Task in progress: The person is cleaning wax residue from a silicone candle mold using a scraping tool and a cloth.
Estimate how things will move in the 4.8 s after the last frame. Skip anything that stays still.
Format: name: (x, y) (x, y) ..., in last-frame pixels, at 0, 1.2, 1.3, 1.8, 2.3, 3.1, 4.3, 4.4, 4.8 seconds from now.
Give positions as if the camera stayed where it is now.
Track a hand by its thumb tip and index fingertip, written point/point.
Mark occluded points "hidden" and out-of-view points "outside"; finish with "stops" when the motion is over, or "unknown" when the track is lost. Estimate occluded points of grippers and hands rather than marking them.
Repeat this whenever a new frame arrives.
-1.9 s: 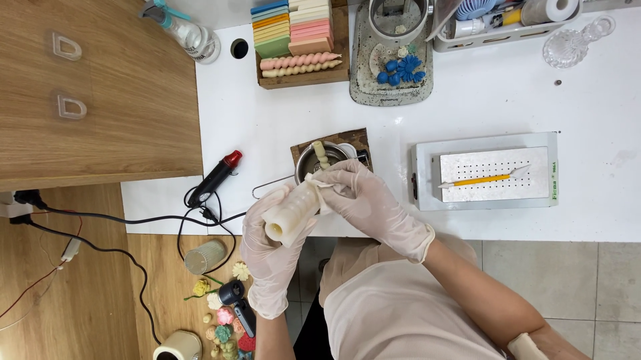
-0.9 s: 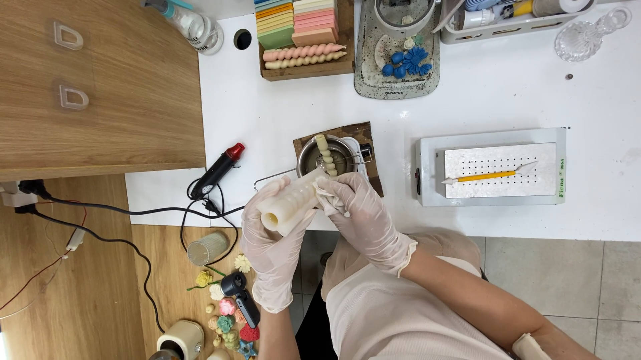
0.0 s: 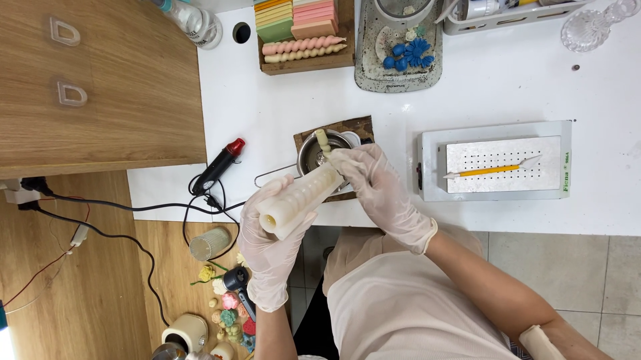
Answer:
translucent white silicone candle mold: (299, 200) (295, 198) (294, 198) (292, 200) (290, 203) (288, 195) (283, 202) (283, 200) (287, 197)
crumpled white wiping cloth: (343, 166) (337, 195) (337, 196) (348, 175) (332, 181) (335, 183) (327, 176) (329, 176) (337, 181)
left hand: (316, 216)/(279, 186) (314, 210)/(276, 181) (314, 210)/(276, 181) (309, 214)/(274, 182) (313, 215)/(276, 184) (308, 210)/(269, 179) (304, 214)/(264, 186) (303, 214)/(263, 186) (304, 211)/(268, 183)
right hand: (347, 167)/(339, 153) (332, 195)/(331, 176) (334, 198)/(332, 179) (339, 195)/(344, 158) (326, 199)/(319, 168) (332, 192)/(331, 175) (324, 194)/(318, 165) (324, 191)/(320, 165) (332, 190)/(332, 175)

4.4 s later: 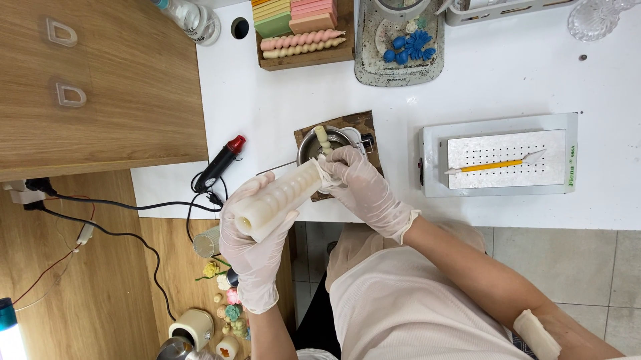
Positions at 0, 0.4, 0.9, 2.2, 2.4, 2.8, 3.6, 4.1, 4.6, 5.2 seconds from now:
translucent white silicone candle mold: (278, 200) (283, 197) (284, 198) (304, 204) (305, 204) (310, 202) (321, 185) (318, 188) (313, 195) (300, 201)
crumpled white wiping cloth: (327, 174) (335, 179) (349, 168) (342, 189) (346, 191) (356, 189) (369, 186) (370, 178) (361, 174) (334, 176)
left hand: (300, 214)/(258, 186) (301, 211)/(263, 183) (300, 212)/(262, 183) (325, 214)/(291, 185) (326, 214)/(290, 187) (330, 212)/(295, 183) (339, 202)/(296, 171) (311, 197)/(298, 181) (310, 207)/(298, 192) (303, 208)/(285, 198)
right hand: (322, 189)/(318, 163) (330, 188)/(330, 173) (338, 187)/(341, 158) (339, 196)/(332, 182) (346, 196)/(334, 189) (350, 201)/(342, 195) (346, 182)/(354, 166) (349, 177)/(355, 163) (347, 183)/(344, 160) (324, 183)/(321, 166)

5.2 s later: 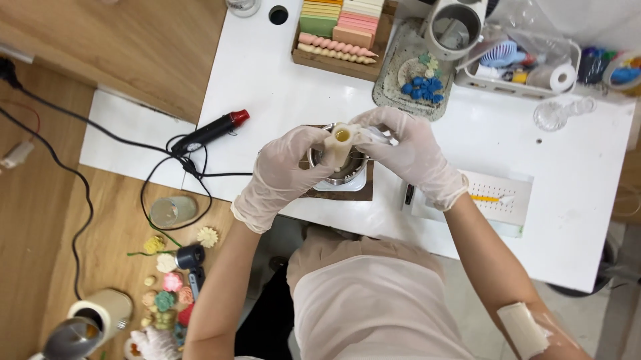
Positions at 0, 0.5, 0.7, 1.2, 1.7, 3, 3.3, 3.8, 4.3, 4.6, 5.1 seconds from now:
translucent white silicone candle mold: (340, 145) (336, 140) (334, 134) (315, 125) (314, 124) (310, 128) (309, 130) (313, 140) (315, 143) stops
crumpled white wiping cloth: (371, 136) (357, 126) (365, 114) (334, 146) (336, 147) (349, 144) (349, 148) (402, 152) (431, 147) (436, 141) (445, 139)
left hand: (338, 153)/(327, 137) (326, 147)/(317, 133) (322, 142)/(312, 132) (310, 134)/(295, 126) (303, 137)/(291, 127) (293, 134)/(280, 129) (291, 140)/(280, 131) (304, 151)/(289, 141) (309, 156)/(295, 143) (313, 157)/(298, 145) (317, 157)/(303, 144)
right hand: (359, 140)/(360, 124) (348, 130)/(344, 113) (360, 122)/(357, 109) (331, 157)/(330, 138) (331, 151)/(335, 138) (346, 146)/(344, 133) (351, 151)/(348, 142) (421, 153)/(407, 145) (437, 145)/(422, 136) (446, 137)/(441, 126) (452, 134)/(450, 127)

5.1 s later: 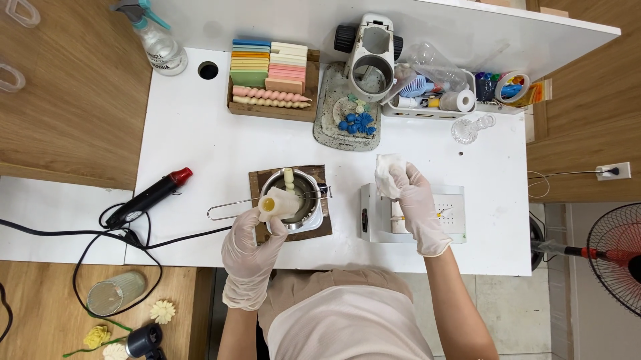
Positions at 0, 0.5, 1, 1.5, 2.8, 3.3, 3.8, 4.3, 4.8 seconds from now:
crumpled white wiping cloth: (388, 175) (375, 178) (367, 180) (370, 186) (375, 188) (376, 194) (373, 195) (378, 190) (402, 144)
right hand: (392, 171)/(389, 164) (393, 167)/(371, 163) (373, 193)/(367, 182) (379, 184)/(372, 179) (374, 188)/(364, 182) (373, 184)/(361, 180) (384, 182)/(360, 178) (380, 189)/(374, 184) (401, 143)/(401, 143)

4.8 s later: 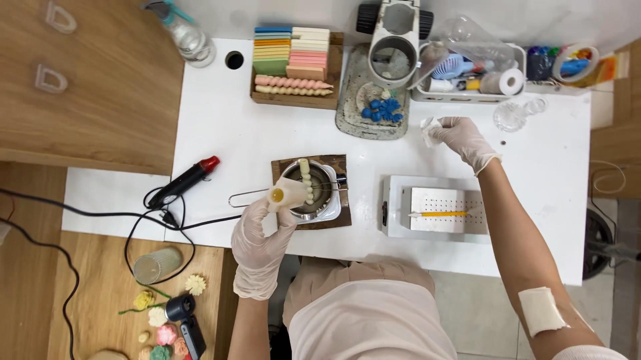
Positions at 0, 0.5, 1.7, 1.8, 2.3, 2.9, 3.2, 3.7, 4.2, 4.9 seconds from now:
translucent white silicone candle mold: (287, 194) (296, 183) (312, 204) (310, 201) (302, 189) (297, 187) (293, 184) (291, 181) (287, 184) (288, 186)
left hand: (286, 206)/(269, 198) (292, 197)/(279, 188) (304, 209)/(295, 198) (302, 207)/(295, 194) (295, 196)/(293, 180) (289, 197)/(288, 180) (285, 195)/(284, 180) (285, 194)/(276, 182) (292, 197)/(273, 185) (294, 198)/(278, 188)
right hand: (429, 130)/(430, 130) (420, 126)/(435, 102) (331, 206)/(320, 190) (330, 203)/(320, 187) (319, 189)/(313, 177) (316, 188)/(308, 175) (314, 185)/(304, 170) (309, 179)/(300, 163) (301, 179)/(294, 164) (302, 179)/(296, 165)

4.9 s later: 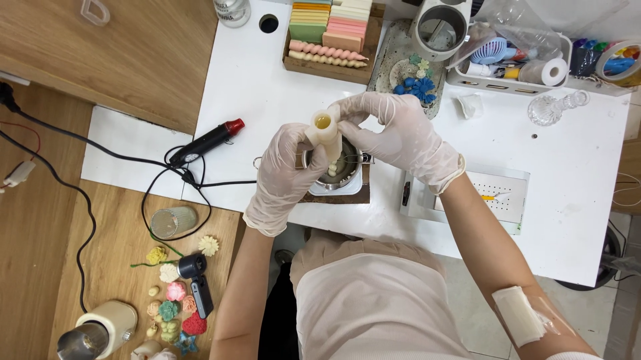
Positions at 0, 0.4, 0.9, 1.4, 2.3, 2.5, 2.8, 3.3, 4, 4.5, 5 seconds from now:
translucent white silicone candle mold: (327, 133) (327, 142) (324, 141) (328, 139) (332, 136) (339, 131) (348, 132) (344, 136) (341, 151) (346, 149) (339, 145)
left hand: (329, 147)/(315, 134) (328, 156)/(315, 142) (324, 154)/(312, 143) (328, 153)/(317, 143) (334, 153)/(318, 141) (336, 149)/(324, 139) (340, 147)/(328, 138) (338, 152)/(327, 142) (352, 174)/(349, 129) (355, 157)/(345, 129) (353, 156)/(345, 130)
right hand: (343, 125)/(338, 111) (388, 129)/(386, 94) (457, 303)/(452, 299) (494, 289)/(500, 289) (333, 171)/(343, 114) (332, 157)/(341, 116) (336, 151)/(339, 116) (335, 153)/(338, 121) (330, 174)/(335, 145) (336, 164)/(343, 140) (408, 181)/(418, 148)

